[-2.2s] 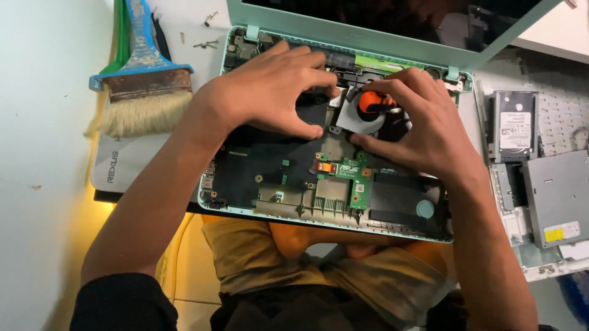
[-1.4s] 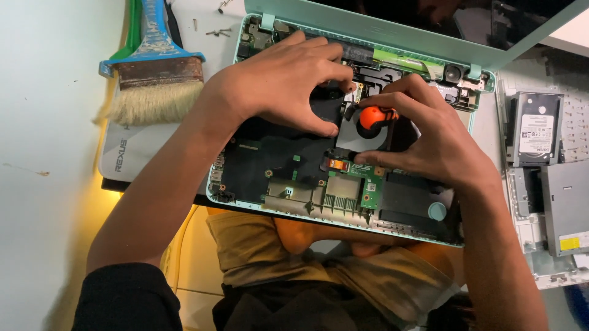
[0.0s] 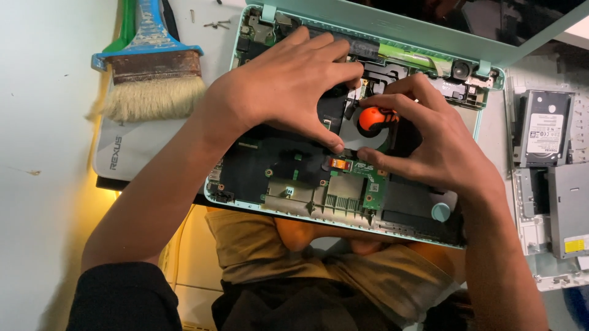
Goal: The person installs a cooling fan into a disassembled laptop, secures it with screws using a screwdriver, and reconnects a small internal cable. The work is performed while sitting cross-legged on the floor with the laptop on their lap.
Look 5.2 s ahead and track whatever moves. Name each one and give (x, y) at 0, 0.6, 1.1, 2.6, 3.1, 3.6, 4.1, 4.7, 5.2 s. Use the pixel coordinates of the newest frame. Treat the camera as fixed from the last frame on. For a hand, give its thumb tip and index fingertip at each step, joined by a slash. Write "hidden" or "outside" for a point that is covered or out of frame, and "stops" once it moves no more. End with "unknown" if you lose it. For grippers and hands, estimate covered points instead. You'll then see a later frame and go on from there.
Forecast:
orange and black screwdriver: (374, 119) (377, 123) (376, 128) (451, 117) (420, 133) (500, 119) (543, 89) (480, 97) (473, 96)
left hand: (335, 148)/(349, 81) (338, 140)/(347, 84) (338, 141)/(346, 85) (345, 129)/(352, 81) (342, 124)/(349, 82) (342, 117)/(351, 84) stops
right hand: (364, 161)/(367, 106) (370, 160)/(369, 106) (368, 157)/(369, 112) (425, 104)/(440, 103) (395, 130)/(401, 106) (463, 116)/(467, 108) (536, 102)/(537, 62) (459, 106)/(484, 71) (454, 106)/(477, 71)

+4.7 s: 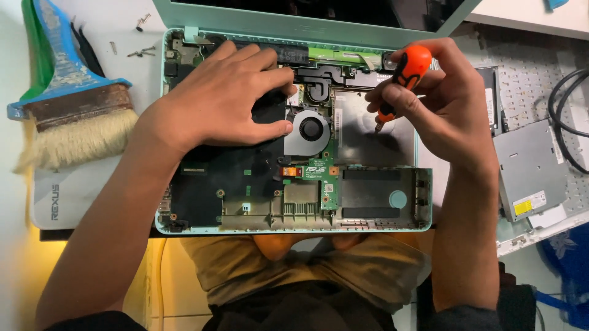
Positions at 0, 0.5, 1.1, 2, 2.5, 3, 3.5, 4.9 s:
orange and black screwdriver: (403, 83) (398, 83) (347, 37) (359, 54) (361, 53) (366, 50) (368, 48) (347, 82)
tiny dark screw: (374, 136) (373, 132) (285, 94) (291, 89) (297, 86) (297, 81) (298, 81) hidden
left hand: (282, 124)/(284, 92) (284, 123)/(284, 90) (295, 122)/(283, 90) (294, 108)/(286, 82) (294, 99)/(289, 76) (298, 93)/(291, 84) (290, 86)/(289, 78) (279, 71)/(265, 85)
right hand: (386, 94)/(401, 58) (383, 95)/(396, 58) (349, 30)/(362, 8) (361, 48)/(384, 28) (364, 47)/(386, 25) (369, 45)/(392, 24) (364, 52)/(395, 23) (323, 93)/(355, 62)

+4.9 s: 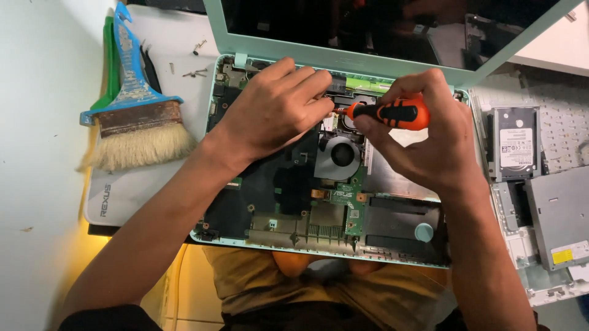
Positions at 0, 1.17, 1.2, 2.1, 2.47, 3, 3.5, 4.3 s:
orange and black screwdriver: (385, 113) (388, 101) (388, 101) (386, 101) (383, 101) (362, 104) (351, 100) (356, 114)
left hand: (321, 97)/(306, 109) (325, 143)/(316, 121) (325, 143)/(316, 122) (323, 142)/(318, 120) (324, 143)/(319, 119) (325, 141)/(313, 125) (323, 143)/(315, 122) (329, 150)/(321, 126)
right hand: (360, 121)/(395, 96) (376, 111)/(403, 74) (374, 112)/(402, 74) (372, 110)/(399, 74) (366, 111)/(396, 72) (348, 93)/(392, 87) (322, 89)/(391, 99) (338, 97)/(393, 99)

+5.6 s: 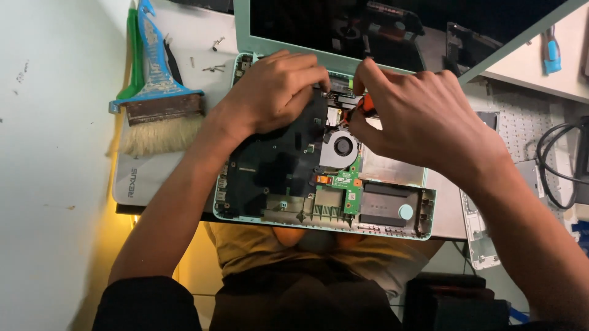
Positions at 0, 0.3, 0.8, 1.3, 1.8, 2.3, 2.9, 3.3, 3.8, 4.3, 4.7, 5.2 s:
orange and black screwdriver: (363, 107) (365, 106) (362, 102) (361, 100) (360, 103) (360, 97) (359, 110) (357, 106) (358, 111) (359, 114) (360, 112) (354, 116)
left hand: (305, 88)/(323, 86) (312, 94)/(321, 96) (319, 99)/(320, 103) (321, 104)/(323, 101) (321, 103)/(318, 103) (324, 101)/(316, 106) (328, 104)/(316, 109) (327, 101)/(310, 110) (322, 102)/(310, 110) (327, 103)/(314, 109) (327, 107)/(313, 111) (320, 106)/(320, 105)
right hand: (360, 110)/(377, 88) (345, 114)/(371, 71) (343, 88)/(382, 93) (344, 116)/(372, 73) (353, 99)/(385, 85) (359, 110)/(351, 96) (351, 114)/(371, 97) (357, 107)/(385, 100) (354, 120)/(373, 97) (352, 118)/(372, 103) (356, 119)/(366, 106) (359, 119)/(368, 110)

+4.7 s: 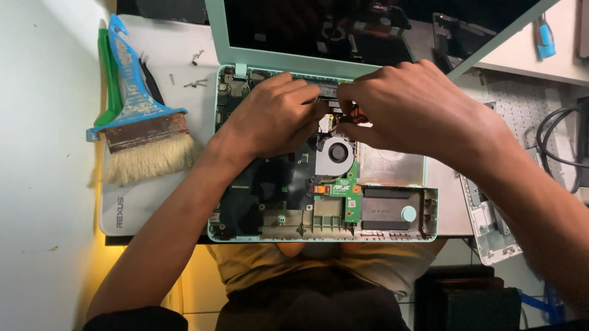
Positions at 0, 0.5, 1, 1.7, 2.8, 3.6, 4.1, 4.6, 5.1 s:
orange and black screwdriver: (354, 114) (349, 119) (384, 122) (430, 127) (397, 120) (403, 120) (397, 118) (401, 115) (384, 141)
tiny dark screw: hidden hidden hidden (380, 125) (342, 108) (347, 110) (343, 118) (340, 128) (337, 170)
left hand: (319, 113)/(306, 118) (313, 112)/(312, 111) (309, 110)/(308, 112) (306, 103)/(313, 106) (340, 102)/(341, 96) (341, 107)/(348, 110) (336, 120)/(338, 121) (332, 127)/(331, 125) (328, 172)/(335, 170)
right hand: (351, 122)/(360, 108) (354, 122)/(363, 111) (347, 120)/(363, 124) (416, 133)/(423, 118) (376, 120)/(382, 105) (388, 122)/(390, 107) (386, 116)/(384, 113) (396, 121)/(411, 91) (374, 155)/(384, 130)

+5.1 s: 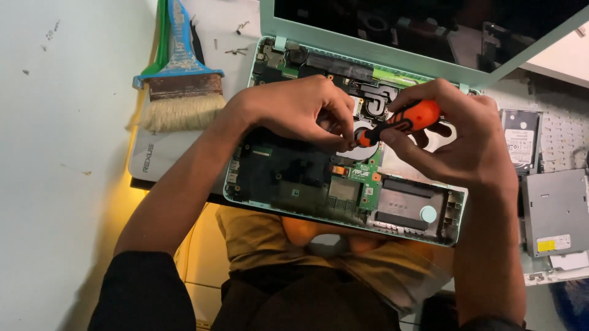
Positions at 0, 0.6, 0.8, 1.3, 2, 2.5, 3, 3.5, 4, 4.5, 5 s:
orange and black screwdriver: (398, 122) (375, 131) (376, 131) (372, 139) (358, 139) (355, 128) (361, 132) (359, 129) (355, 136) stops
left hand: (341, 148)/(348, 149) (328, 155)/(340, 150) (331, 154)/(342, 150) (329, 152)/(338, 149) (332, 156)/(341, 142) (332, 161)/(347, 147) (339, 160)/(354, 149) (334, 152)/(354, 149) (338, 159)/(358, 152) (326, 147)/(352, 142) (327, 99)/(351, 105)
right hand: (387, 137)/(399, 110) (367, 145)/(373, 117) (367, 145)/(375, 116) (366, 149)/(369, 120) (350, 150)/(355, 108) (348, 129)/(363, 108) (324, 127)/(404, 151) (335, 146)/(364, 97) (332, 122)/(395, 144) (345, 153)/(369, 122) (347, 145)/(366, 129)

